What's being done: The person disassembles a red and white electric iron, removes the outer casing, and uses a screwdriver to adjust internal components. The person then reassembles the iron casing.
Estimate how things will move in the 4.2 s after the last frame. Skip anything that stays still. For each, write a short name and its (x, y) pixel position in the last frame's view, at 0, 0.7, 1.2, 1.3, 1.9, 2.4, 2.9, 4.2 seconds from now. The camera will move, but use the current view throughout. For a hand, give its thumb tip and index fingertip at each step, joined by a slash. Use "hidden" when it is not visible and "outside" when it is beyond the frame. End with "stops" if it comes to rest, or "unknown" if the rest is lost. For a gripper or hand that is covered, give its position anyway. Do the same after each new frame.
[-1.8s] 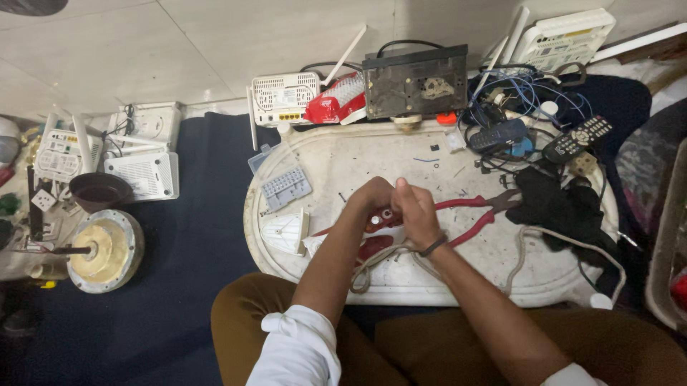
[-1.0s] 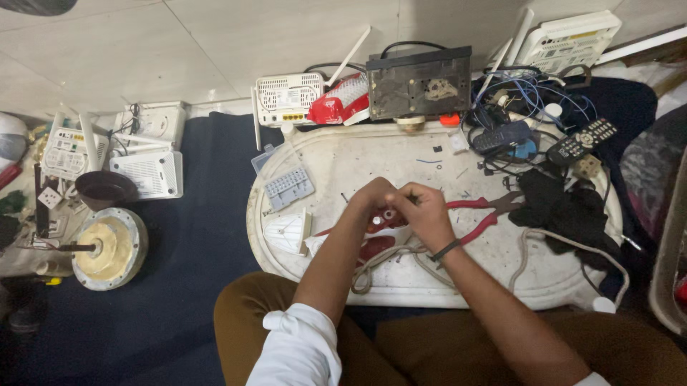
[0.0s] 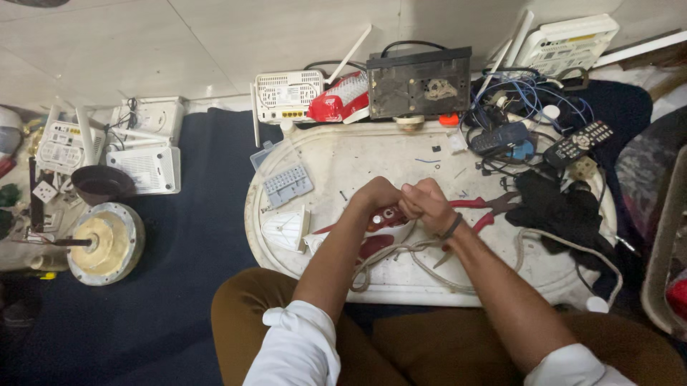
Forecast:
right hand: (408, 186)/(429, 211) (393, 213)/(402, 216) (408, 193)/(408, 216) (409, 187)/(414, 215) (404, 191)/(426, 212) (401, 191)/(423, 206) (408, 210)/(404, 206) (415, 184)/(425, 212)

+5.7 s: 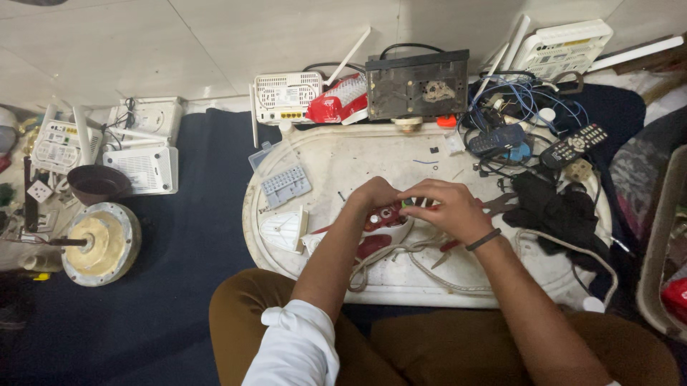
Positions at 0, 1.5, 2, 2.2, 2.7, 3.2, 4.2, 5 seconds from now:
right hand: (404, 214)/(402, 196) (414, 212)/(403, 195) (395, 219)/(395, 202) (396, 208)/(402, 193) (402, 201)/(408, 197) (393, 201)/(412, 199) (405, 206)/(405, 202) (408, 210)/(415, 208)

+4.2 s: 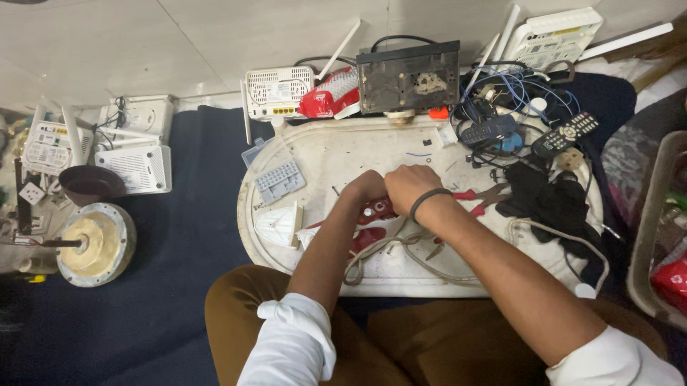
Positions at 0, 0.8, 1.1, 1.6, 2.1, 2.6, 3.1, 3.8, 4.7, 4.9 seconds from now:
right hand: (399, 197)/(398, 193) (402, 200)/(408, 199) (399, 194)/(406, 195) (403, 196)/(407, 197) (399, 202)/(404, 205) (402, 198)/(408, 199) (409, 202)/(415, 203) (404, 204)/(411, 204) (409, 199)/(412, 200) (401, 200)/(405, 202)

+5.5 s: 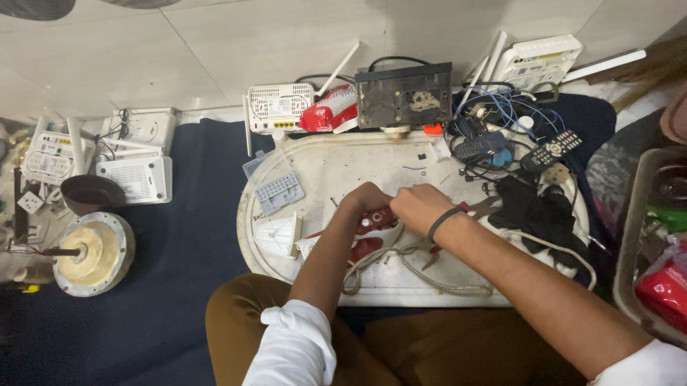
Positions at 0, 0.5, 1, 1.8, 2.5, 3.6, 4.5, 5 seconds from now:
right hand: (408, 210)/(409, 211) (406, 210)/(409, 212) (394, 215)/(400, 215) (404, 218)/(419, 213) (398, 211)/(403, 214) (408, 209)/(411, 211) (407, 222)/(402, 215) (410, 214)/(414, 215)

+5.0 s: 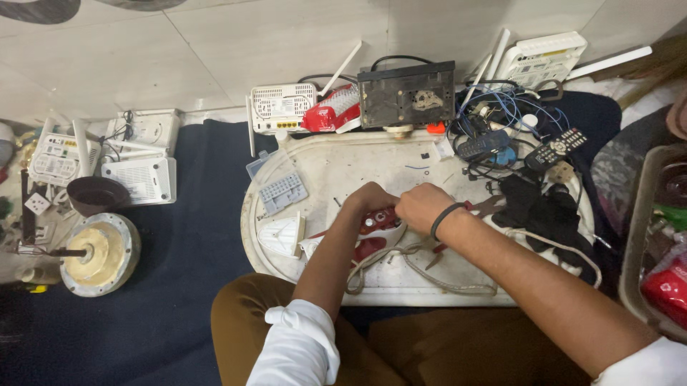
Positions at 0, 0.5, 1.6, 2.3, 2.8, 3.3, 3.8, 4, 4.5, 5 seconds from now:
right hand: (411, 212)/(415, 213) (399, 216)/(403, 217) (409, 208)/(405, 206) (408, 211)/(407, 213) (407, 214)/(399, 206) (399, 211)/(399, 211) (401, 216)/(403, 206) (402, 212)/(398, 210) (411, 218)/(420, 212) (406, 211)/(401, 211)

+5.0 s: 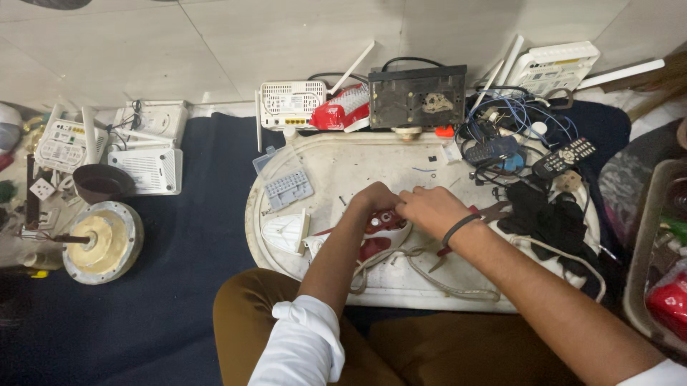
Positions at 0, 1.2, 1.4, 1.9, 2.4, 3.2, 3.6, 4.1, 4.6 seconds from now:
green and black screwdriver: hidden hidden hidden hidden (427, 206) (415, 216) (410, 219) (411, 219) (417, 217)
right hand: (415, 214)/(409, 213) (407, 222)/(415, 214) (415, 214)/(416, 216) (410, 214)/(411, 217) (441, 206)/(432, 202) (404, 223)/(413, 215) (409, 227)/(411, 219) (410, 227)/(412, 218) (403, 223)/(419, 227)

